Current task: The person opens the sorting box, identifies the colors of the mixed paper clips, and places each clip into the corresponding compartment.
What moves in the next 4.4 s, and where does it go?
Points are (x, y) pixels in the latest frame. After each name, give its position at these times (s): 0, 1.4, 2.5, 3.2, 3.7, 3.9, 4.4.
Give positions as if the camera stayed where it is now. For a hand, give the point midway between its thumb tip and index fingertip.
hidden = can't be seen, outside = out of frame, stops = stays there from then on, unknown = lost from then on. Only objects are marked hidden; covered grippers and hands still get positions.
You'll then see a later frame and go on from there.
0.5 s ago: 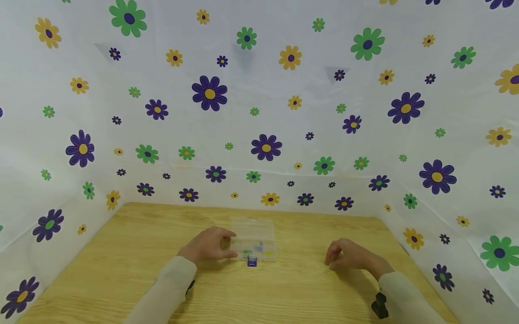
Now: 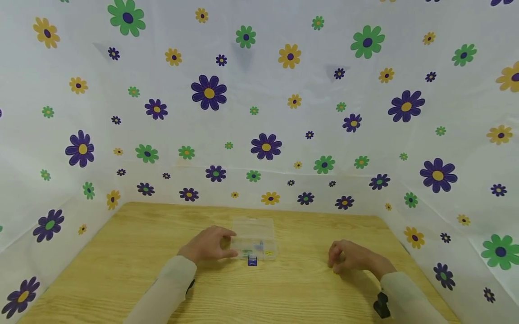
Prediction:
yellow paper clip: (330, 267) (313, 262) (274, 249) (271, 251) stops
right hand: (332, 266) (315, 255) (276, 247) (273, 248) (272, 249) (273, 248) (273, 243)

